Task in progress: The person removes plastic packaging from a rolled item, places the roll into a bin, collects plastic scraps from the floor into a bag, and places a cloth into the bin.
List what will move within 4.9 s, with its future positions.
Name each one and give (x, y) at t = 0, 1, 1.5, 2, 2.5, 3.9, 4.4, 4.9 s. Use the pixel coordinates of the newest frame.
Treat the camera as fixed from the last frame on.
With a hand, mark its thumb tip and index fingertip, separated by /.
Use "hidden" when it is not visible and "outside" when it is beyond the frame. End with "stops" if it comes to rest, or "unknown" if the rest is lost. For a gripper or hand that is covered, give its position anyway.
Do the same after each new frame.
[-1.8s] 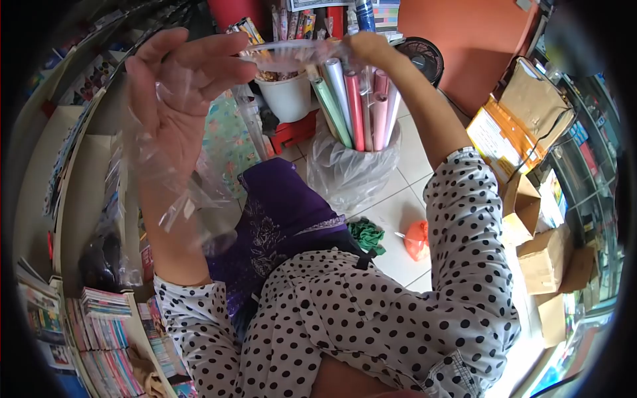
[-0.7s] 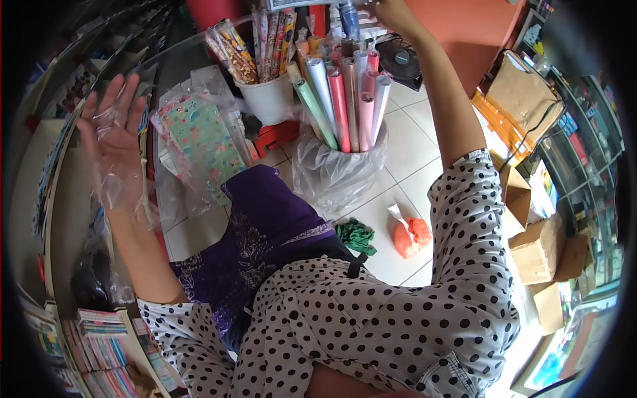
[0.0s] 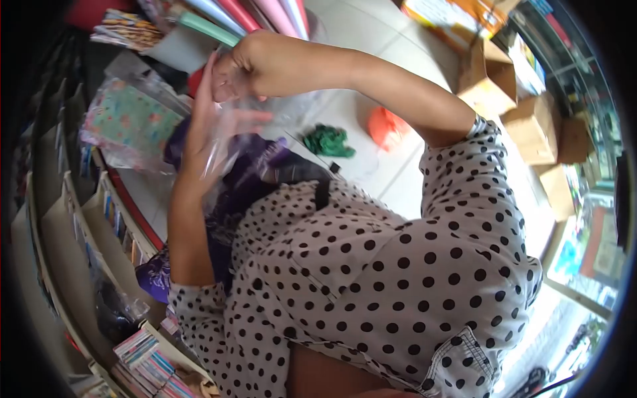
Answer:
clear plastic wrapping: (227, 124) (207, 136) (215, 153) (149, 180) (136, 221) (147, 214) (143, 214) (134, 194)
orange plastic bag: (388, 127) (382, 128) (359, 111) (123, 125) (123, 197) (134, 171) (137, 175) (145, 233)
left hand: (226, 99)/(216, 62) (208, 108)/(219, 108) (202, 128)/(214, 127) (121, 164)/(128, 157) (114, 212)/(113, 209) (135, 207)/(135, 206) (125, 211)/(126, 204) (124, 187)/(121, 179)
right hand: (228, 90)/(224, 90) (379, 141)/(388, 127) (362, 107)/(364, 109) (136, 160)/(133, 156) (114, 183)/(110, 179) (115, 133)/(111, 136) (108, 162)/(105, 162) (126, 203)/(128, 198)

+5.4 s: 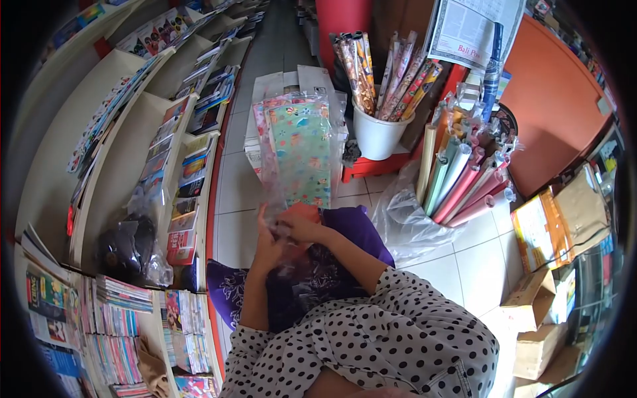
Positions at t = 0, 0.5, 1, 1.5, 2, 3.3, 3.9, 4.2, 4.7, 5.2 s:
clear plastic wrapping: (284, 237) (290, 231) (297, 218) (314, 236) hidden (301, 254) hidden hidden hidden hidden
orange plastic bag: (301, 219) (287, 243) (285, 233) (282, 234) (279, 232) (280, 227) (280, 230) (286, 228) (284, 224) (277, 218)
left hand: (280, 238)/(268, 205) (287, 238)/(281, 223) (273, 260)/(263, 257) (272, 230)/(270, 219) (303, 245)/(297, 226) (278, 243)/(267, 223) (267, 236)/(255, 218) (270, 239)/(259, 221) (274, 240)/(264, 220) (271, 235)/(265, 225)
right hand: (277, 229)/(272, 225) (281, 206)/(277, 207) (297, 189)/(292, 192) (318, 207)/(314, 203) (282, 232)/(281, 231) (282, 236)/(278, 227) (313, 279)/(308, 241) (333, 288)/(323, 269) (314, 262)/(308, 253) (300, 237)/(296, 234)

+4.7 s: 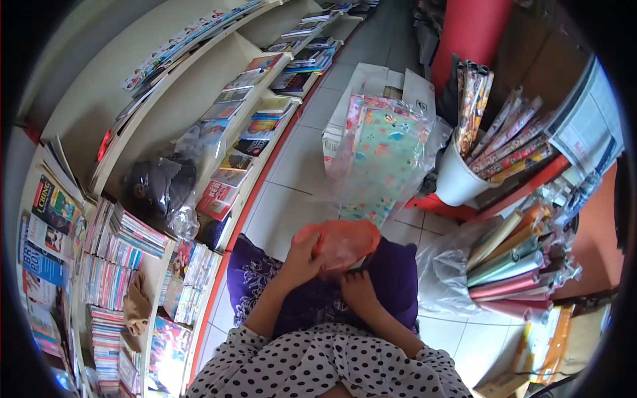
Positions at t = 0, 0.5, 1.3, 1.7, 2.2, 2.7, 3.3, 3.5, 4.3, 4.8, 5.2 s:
orange plastic bag: (338, 244) (332, 230) (351, 240) (343, 237) (332, 251) (325, 254) (329, 253) (328, 255) (328, 254) (323, 252) (328, 255)
left hand: (320, 256)/(319, 231) (318, 245)/(316, 230) (336, 252)/(341, 242) (325, 241)/(327, 232) (314, 252)/(321, 231) (308, 252)/(314, 232) (319, 259)/(321, 240) (313, 253)/(319, 236) (312, 252)/(317, 234) (313, 252)/(318, 232) (309, 244)/(311, 232)
right hand: (347, 286)/(345, 275) (347, 263)/(345, 257) (349, 257)/(351, 255) (330, 255)/(330, 247) (320, 275)/(322, 269) (321, 275)/(320, 267) (322, 250)/(326, 247) (327, 247)/(328, 243) (340, 214)/(339, 209) (327, 268)/(328, 264) (358, 246)/(364, 235)

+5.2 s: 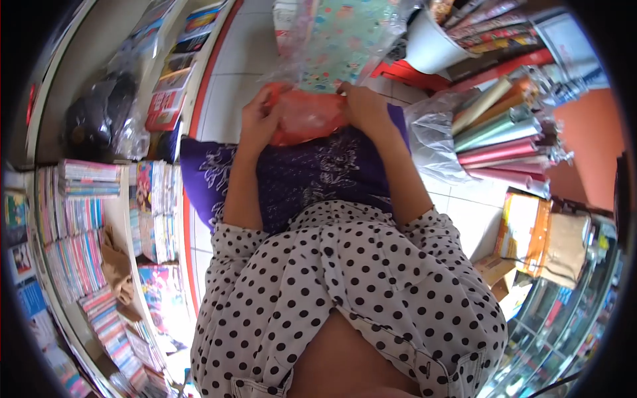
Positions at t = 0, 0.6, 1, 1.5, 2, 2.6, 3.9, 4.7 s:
orange plastic bag: (307, 115) (302, 127) (313, 141) (305, 151) (291, 146) (313, 152) (338, 131) (331, 134)
left hand: (282, 104)/(283, 90) (296, 127)/(294, 108) (312, 137)/(311, 123) (316, 121)/(318, 128) (311, 121)/(314, 123) (319, 151)/(331, 141) (335, 115)/(336, 118) (324, 136)/(337, 127)
right hand: (340, 101)/(343, 89) (319, 150)/(315, 127) (331, 151)/(327, 136) (346, 132)/(342, 125) (332, 146)/(331, 137) (332, 130)/(319, 129) (353, 110)/(344, 103) (348, 100)/(347, 98)

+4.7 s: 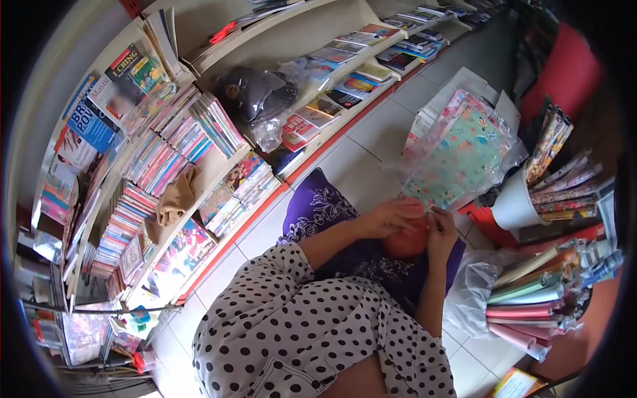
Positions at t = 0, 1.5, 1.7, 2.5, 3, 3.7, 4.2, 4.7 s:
orange plastic bag: (406, 234) (334, 77) stops
green cloth: hidden (422, 327) (466, 350) (503, 344) (511, 338) (505, 345) (515, 330) (511, 338)
left hand: (401, 232)/(414, 230) (391, 178)/(401, 158) (457, 245)/(472, 237) (467, 314)/(486, 313) (467, 316)/(487, 313) (468, 314)/(482, 308) (476, 309)/(482, 305) (477, 308)/(481, 304)
right hand: (432, 216)/(431, 214) (411, 319)/(416, 320) (454, 341)/(452, 344) (494, 331)/(489, 333) (501, 332)/(498, 331) (502, 333)/(506, 333) (503, 324)/(503, 323) (509, 339)/(509, 334)

